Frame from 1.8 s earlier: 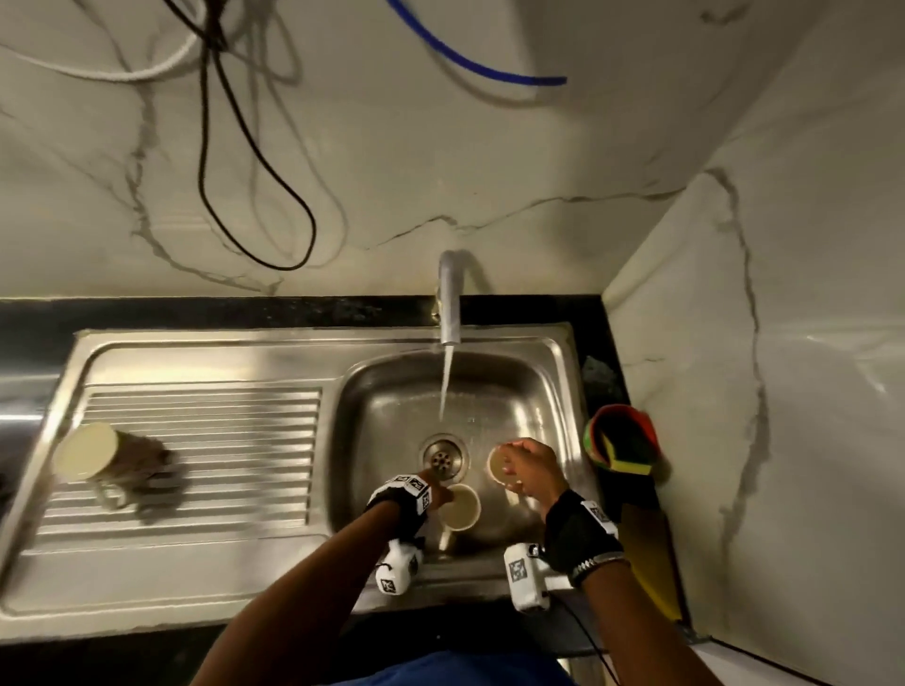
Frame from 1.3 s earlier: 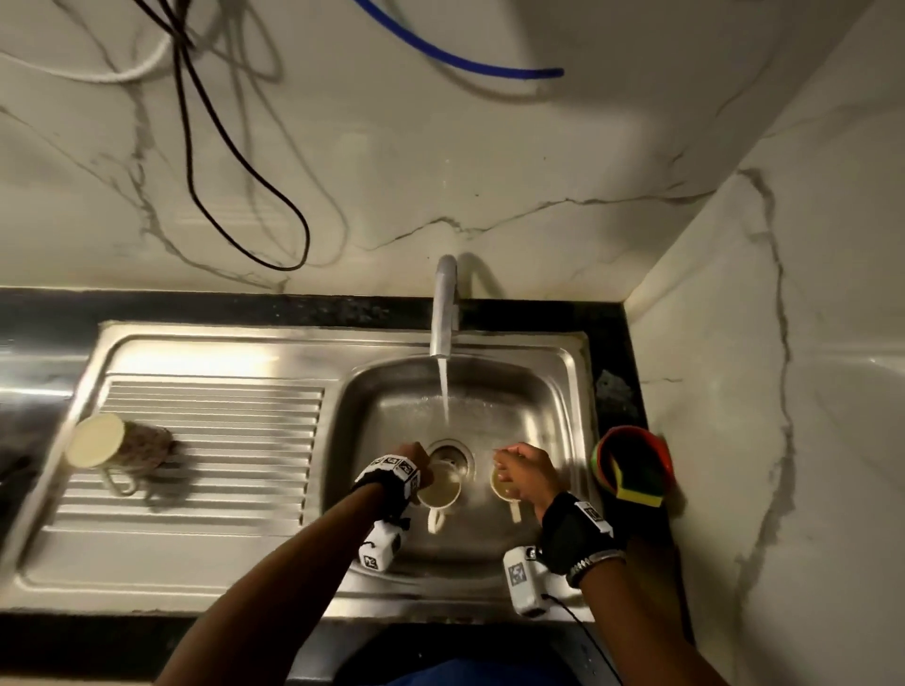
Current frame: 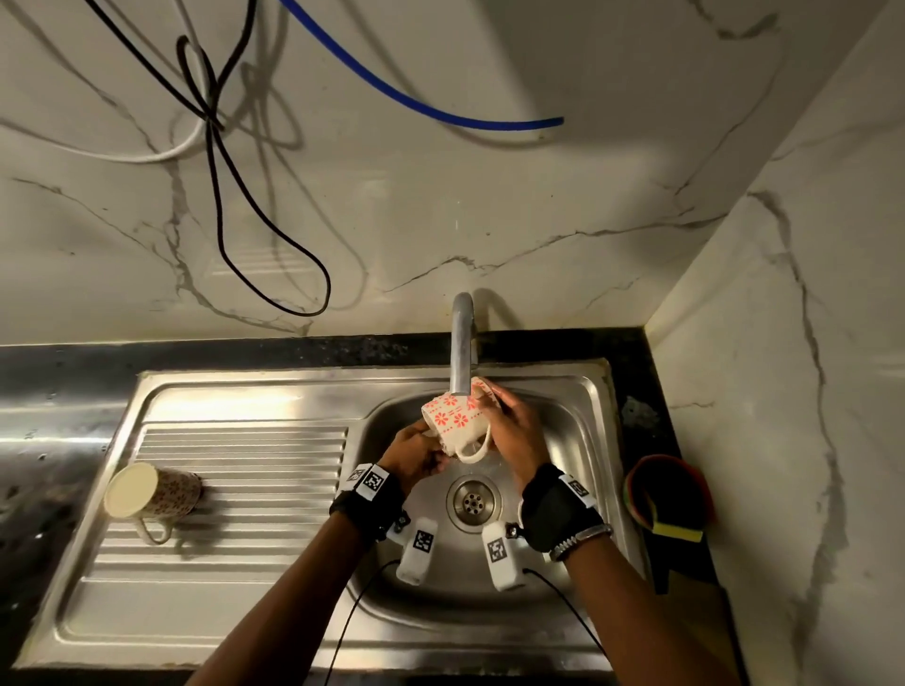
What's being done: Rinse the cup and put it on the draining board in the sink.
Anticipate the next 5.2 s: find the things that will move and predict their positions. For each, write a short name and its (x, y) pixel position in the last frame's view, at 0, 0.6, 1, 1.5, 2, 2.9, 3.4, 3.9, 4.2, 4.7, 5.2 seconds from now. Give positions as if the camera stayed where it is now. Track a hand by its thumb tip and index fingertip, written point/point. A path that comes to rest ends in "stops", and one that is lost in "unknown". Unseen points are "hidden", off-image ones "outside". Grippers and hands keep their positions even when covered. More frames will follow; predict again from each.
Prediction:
cream mug with red flowers: (457, 423) (470, 427) (467, 417) (475, 431) (478, 432) (455, 440) (460, 437) (469, 419) (446, 416) stops
left hand: (438, 449)/(453, 430) (441, 415)/(451, 393) (430, 410)/(443, 390) (467, 414)/(464, 399) (446, 391)/(455, 401) (430, 402)/(447, 423) (431, 400)/(453, 432) (445, 413)/(463, 444) (425, 390)/(459, 408) (432, 393)/(463, 410) (428, 385)/(462, 413)
right hand: (474, 397)/(476, 381) (466, 400)/(467, 414) (462, 416)/(473, 393) (468, 412)/(474, 400) (473, 419)/(485, 401) (466, 403)/(461, 404) (475, 393)/(466, 401) (482, 406)/(471, 384) (459, 405)/(455, 403) (445, 451)/(441, 405) (440, 441)/(440, 411)

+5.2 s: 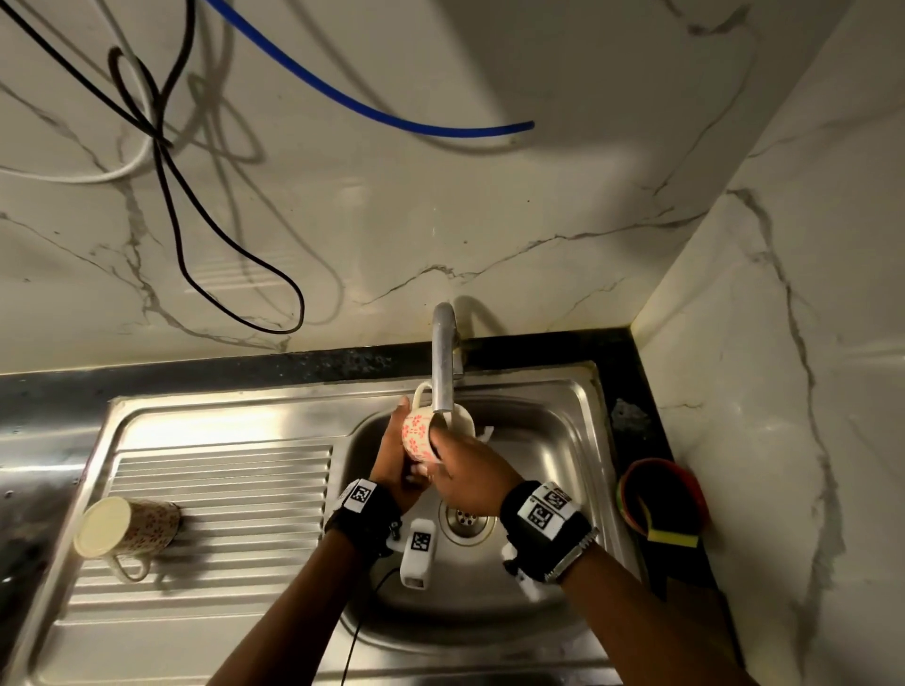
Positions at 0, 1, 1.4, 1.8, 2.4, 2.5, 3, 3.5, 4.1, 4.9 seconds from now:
cream mug with red flowers: (433, 431) (435, 434) (443, 441) (450, 444) (460, 437) (464, 431) (431, 434) (451, 429) (419, 463) (194, 555)
left hand: (411, 400)/(448, 426) (430, 408)/(446, 431) (440, 424)/(453, 455) (429, 416)/(450, 431) (470, 424)/(444, 414) (438, 418)/(445, 418) (401, 449)/(426, 445) (433, 425)/(446, 427) (444, 493)/(406, 442) (208, 578)/(170, 540)
right hand: (426, 459)/(424, 427) (429, 462)/(422, 432) (419, 478)/(442, 411) (441, 441)/(460, 416) (480, 413)/(451, 430) (480, 412)/(463, 420) (431, 464)/(439, 440) (456, 421)/(472, 412) (456, 462)/(446, 476) (365, 523)/(368, 526)

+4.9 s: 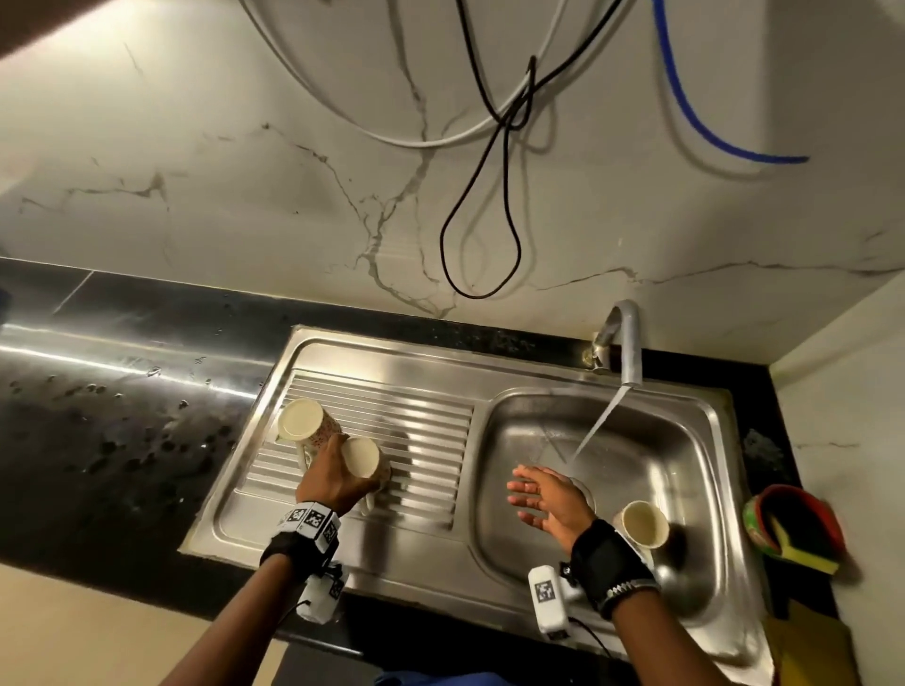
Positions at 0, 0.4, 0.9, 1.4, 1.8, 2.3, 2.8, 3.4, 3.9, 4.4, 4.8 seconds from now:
cream mug with red flowers: (643, 526) (643, 526) (641, 525) (612, 519) (581, 420) (595, 422) (605, 423) (612, 419) (601, 421) (606, 433) (620, 425)
left hand: (383, 481)/(353, 444) (466, 476)/(448, 433) (594, 512)/(583, 485) (567, 498)/(552, 488) (553, 413)/(548, 429) (612, 413)/(595, 417) (605, 398)/(591, 411) (610, 406)/(602, 399) (599, 395)/(593, 406) (620, 398)/(606, 421) (607, 401)/(627, 413)
right hand: (519, 471)/(515, 477) (560, 492)/(554, 497) (646, 514)/(661, 546) (623, 523)/(615, 527) (597, 427)/(587, 425) (617, 443)/(597, 442) (623, 407)/(608, 405) (635, 402)/(619, 401) (623, 416)/(612, 407) (610, 420)/(600, 404) (643, 416)/(633, 409)

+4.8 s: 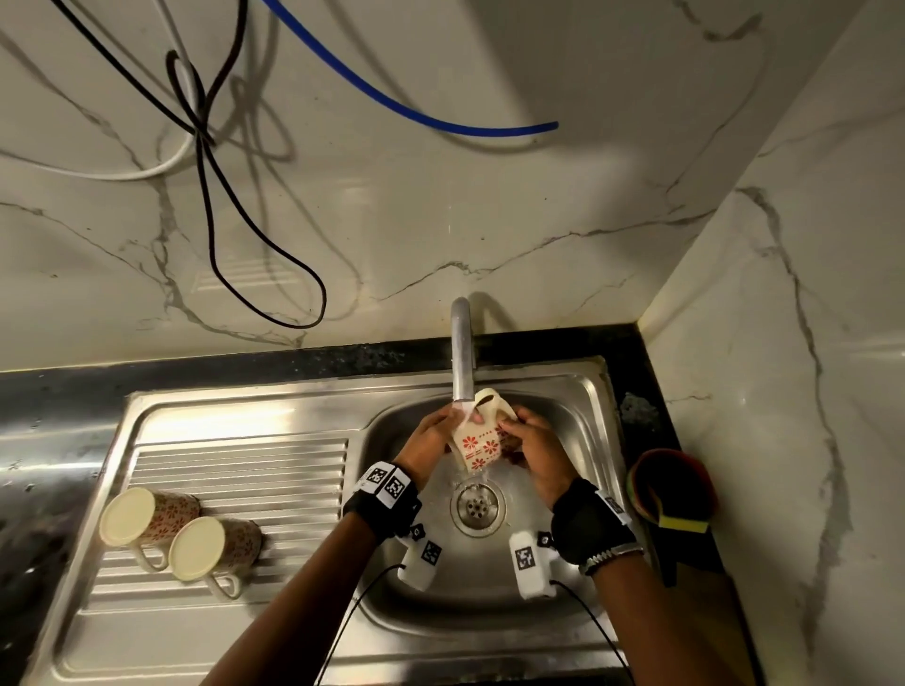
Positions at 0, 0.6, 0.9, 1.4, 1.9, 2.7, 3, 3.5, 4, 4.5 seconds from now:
cream mug with red flowers: (479, 434) (479, 434) (483, 432) (479, 423) (439, 426) (457, 421) (441, 428) (452, 425) (453, 431) (458, 424)
left hand: (459, 414)/(479, 423) (458, 408)/(474, 423) (471, 422)/(474, 410) (471, 402)/(472, 397) (418, 400)/(452, 414) (436, 398)/(463, 421) (426, 397)/(458, 421) (436, 402)/(468, 414) (450, 414)/(477, 426) (445, 411)/(470, 429)
right hand: (499, 420)/(490, 413) (494, 414)/(483, 412) (511, 413)/(494, 418) (502, 420)/(484, 420) (431, 447)/(425, 426) (451, 434)/(449, 419) (442, 444)/(457, 465) (440, 450)/(446, 437) (444, 457)/(471, 399) (435, 448)/(460, 391)

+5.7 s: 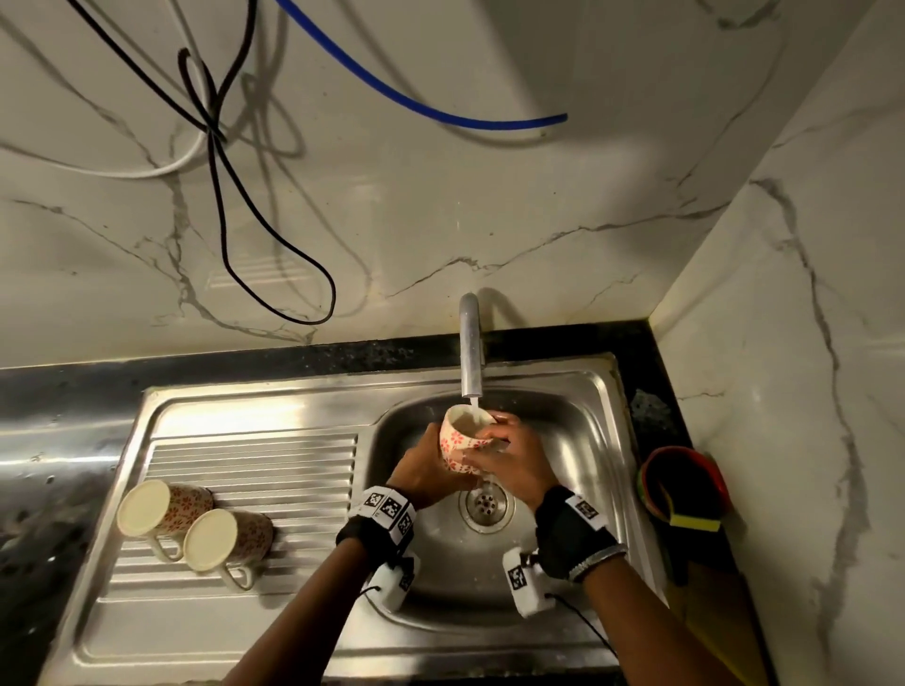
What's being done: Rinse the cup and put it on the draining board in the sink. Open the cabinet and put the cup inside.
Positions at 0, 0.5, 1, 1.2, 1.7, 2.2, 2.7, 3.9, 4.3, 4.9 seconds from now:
cream mug with red flowers: (467, 438) (472, 428) (445, 470) (441, 464) (410, 476) (378, 534) (140, 640) (151, 611) stops
metal tap handle: hidden hidden hidden (484, 360) (477, 357) (465, 348) stops
left hand: (482, 483)/(450, 430) (489, 460)/(462, 416) (467, 491)/(430, 448) (455, 491)/(422, 458) (420, 502)/(406, 481) (396, 552)/(352, 534) (156, 644)/(111, 641) outside outside unknown
right hand: (458, 455)/(469, 433) (480, 431)/(486, 427) (487, 440)/(491, 441) (474, 382)/(477, 368) (472, 361)/(468, 358) (459, 516)/(455, 507) outside/(145, 606) outside outside unknown

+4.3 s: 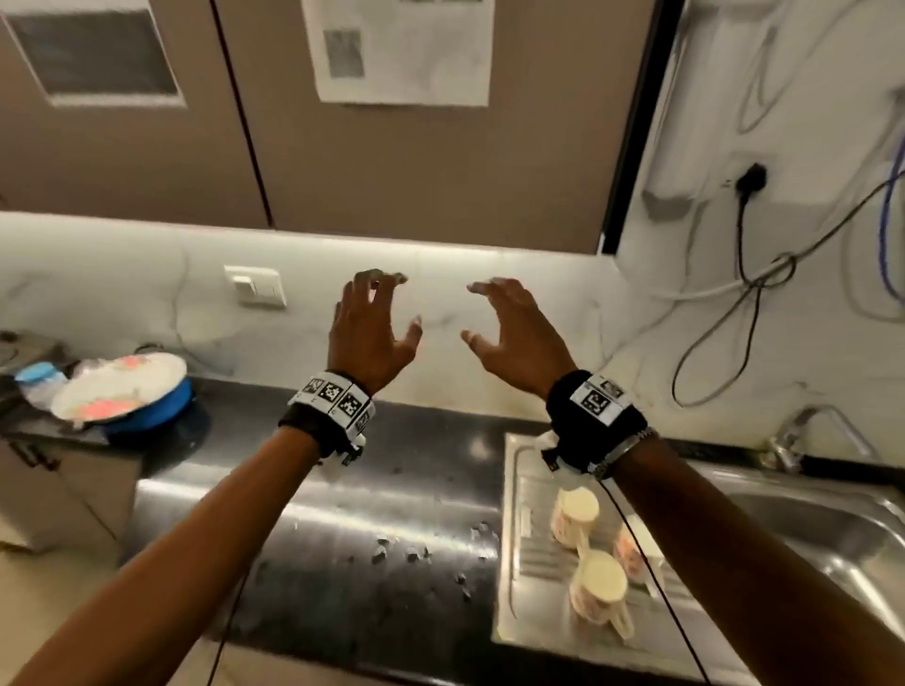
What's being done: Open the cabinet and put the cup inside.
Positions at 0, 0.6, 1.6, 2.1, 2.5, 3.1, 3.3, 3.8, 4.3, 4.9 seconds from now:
cream mug with red flowers: (574, 516) (574, 516) (574, 516) (574, 516) (574, 516) (574, 516) (574, 516) (563, 504) (436, 367) (369, 163)
cream mug with red flowers: (598, 588) (598, 588) (598, 588) (598, 588) (598, 588) (598, 588) (598, 588) (593, 582) (532, 408) (452, 163)
brown cabinet door with paper sheet: (431, 92) (431, 92) outside outside (770, 274) stops
left hand: (411, 319)/(396, 276) (278, 256)/(261, 161) (187, 396)/(289, 234) (628, 464)/(703, 333) (585, 421)/(632, 360) (537, 525)/(553, 480) (548, 526)/(566, 474) (562, 522)/(573, 481) (442, 374)/(455, 327) (386, 146)/(376, 124)
right hand: (463, 329)/(469, 283) (333, 259)/(316, 147) (270, 379)/(350, 264) (671, 546)/(710, 515) (781, 516)/(786, 500) (568, 609)/(601, 610) (568, 602)/(642, 603) (563, 576)/(609, 569) (509, 406)/(555, 396) (418, 135)/(480, 135)

